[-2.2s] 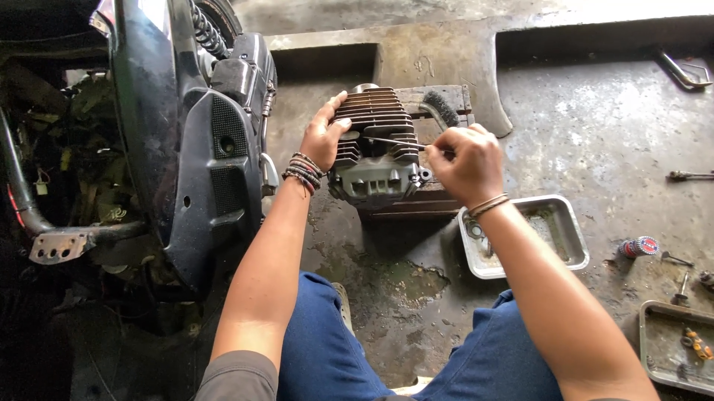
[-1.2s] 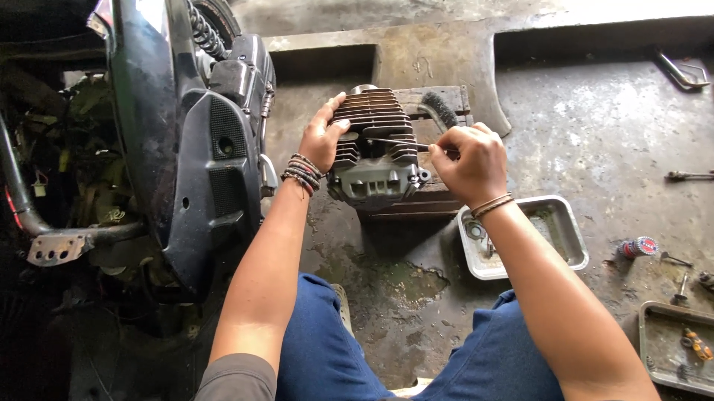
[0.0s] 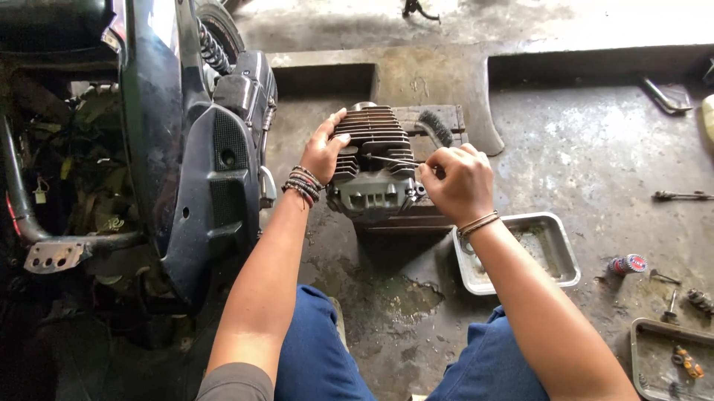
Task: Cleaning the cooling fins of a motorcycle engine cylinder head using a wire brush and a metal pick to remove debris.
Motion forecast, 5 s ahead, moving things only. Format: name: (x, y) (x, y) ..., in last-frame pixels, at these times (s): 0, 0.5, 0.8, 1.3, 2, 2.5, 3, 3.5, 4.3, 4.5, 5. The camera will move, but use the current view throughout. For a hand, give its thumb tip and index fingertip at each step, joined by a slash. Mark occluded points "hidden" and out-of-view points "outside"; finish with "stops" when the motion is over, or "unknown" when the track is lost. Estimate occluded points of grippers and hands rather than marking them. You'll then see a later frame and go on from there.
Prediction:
left hand: (350, 138)/(348, 110) (350, 135)/(349, 108) (351, 135)/(349, 107) (351, 135)/(348, 106) (353, 139)/(359, 110) (357, 143)/(362, 122) (347, 129)/(358, 111) (345, 125)/(357, 109) (347, 128)/(357, 114) stops

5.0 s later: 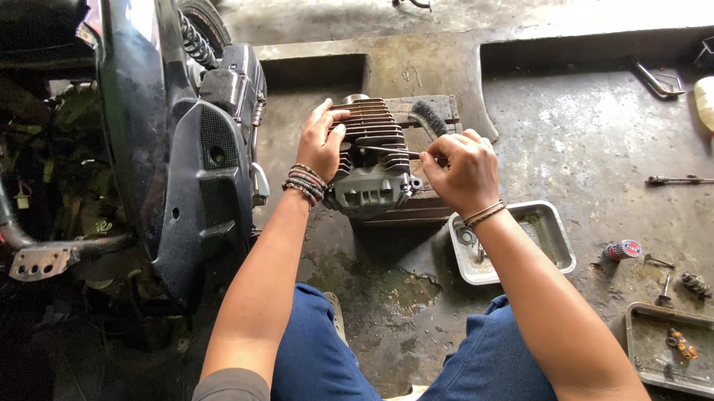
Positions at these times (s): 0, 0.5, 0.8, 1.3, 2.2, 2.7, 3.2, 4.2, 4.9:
T-handle metal pick: (417, 154) (419, 156) (422, 152) (414, 155) (418, 152) (435, 143) (446, 139) (454, 140) (461, 132)
right hand: (425, 154)/(430, 157) (426, 156)/(430, 158) (428, 154)/(433, 156) (422, 155)/(428, 157) (424, 153)/(430, 154) (449, 146)/(455, 148) (461, 138)/(467, 140) (472, 147)/(476, 138) (487, 134)/(490, 122)

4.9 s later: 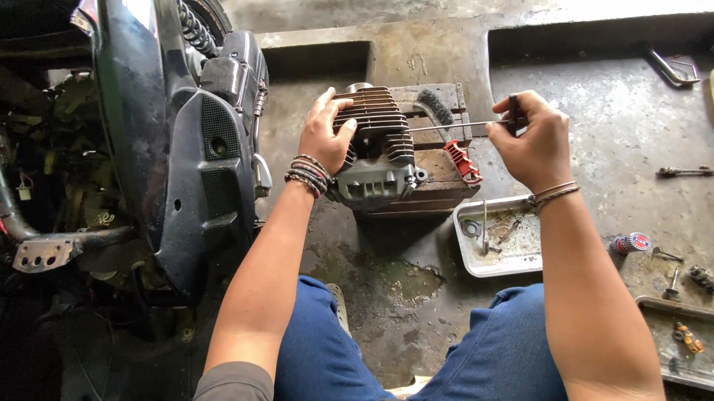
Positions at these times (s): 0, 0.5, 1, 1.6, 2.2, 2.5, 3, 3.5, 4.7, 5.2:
T-handle metal pick: (466, 124) (459, 121) (454, 118) (444, 100) (435, 98) (434, 108) (429, 105) (422, 101) (409, 98) (417, 98)
left hand: (353, 122)/(353, 102) (354, 123)/(353, 104) (355, 126)/(354, 105) (353, 128)/(351, 109) (364, 135)/(359, 113) stops
right hand: (493, 126)/(496, 114) (486, 117)/(492, 108) (479, 112)/(482, 74) (468, 93)/(456, 56) (453, 99)/(452, 62) (449, 100)/(449, 63) (441, 102)/(432, 64) (433, 87)/(415, 62) (413, 99)/(390, 69) (430, 89)/(413, 58)

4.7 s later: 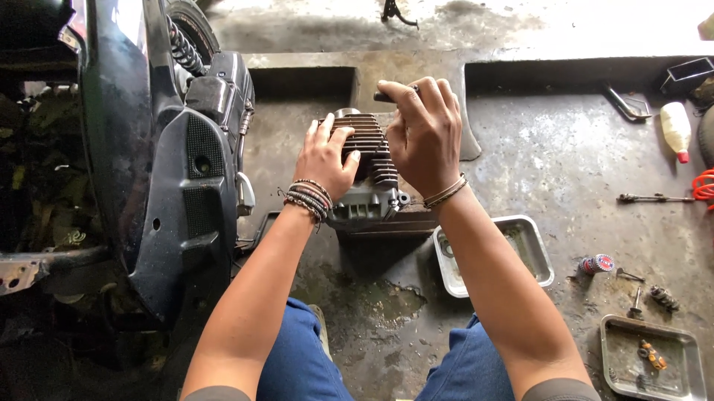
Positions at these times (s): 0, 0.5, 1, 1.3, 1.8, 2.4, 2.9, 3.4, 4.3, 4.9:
right hand: (401, 115)/(379, 86) (417, 106)/(401, 76) (420, 113)/(401, 84) (415, 111)/(392, 87) (409, 113)/(388, 88) (416, 118)/(395, 90) (416, 114)/(400, 85) (404, 122)/(383, 98) stops

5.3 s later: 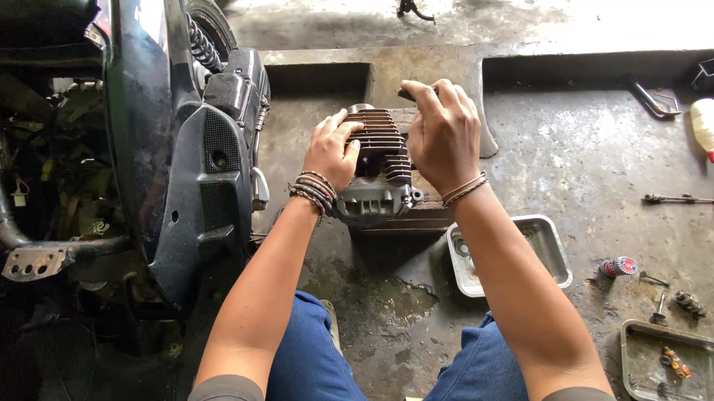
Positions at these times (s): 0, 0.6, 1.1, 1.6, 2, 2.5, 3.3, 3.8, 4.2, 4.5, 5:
right hand: (423, 114)/(400, 85) (427, 112)/(404, 82) (419, 102)/(431, 71) (399, 132)/(394, 128) (403, 129)/(393, 120) (405, 130)/(397, 119) stops

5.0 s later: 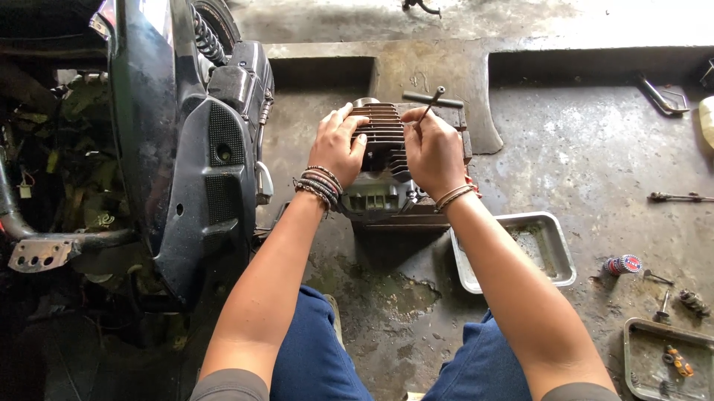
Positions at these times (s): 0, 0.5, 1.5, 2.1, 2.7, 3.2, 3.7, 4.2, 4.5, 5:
T-handle metal pick: (424, 114) (438, 113) (429, 115) (442, 111) (434, 114) (441, 112) (439, 116) (429, 113) (439, 108) (478, 121)
right hand: (411, 129)/(403, 122) (417, 128)/(410, 123) (417, 124)/(409, 116) (426, 119)/(416, 114) (418, 125)/(409, 119) (421, 121)/(413, 115) (422, 124)/(414, 120) (416, 123)/(411, 117) (430, 113)/(421, 105) (460, 123)/(458, 119)

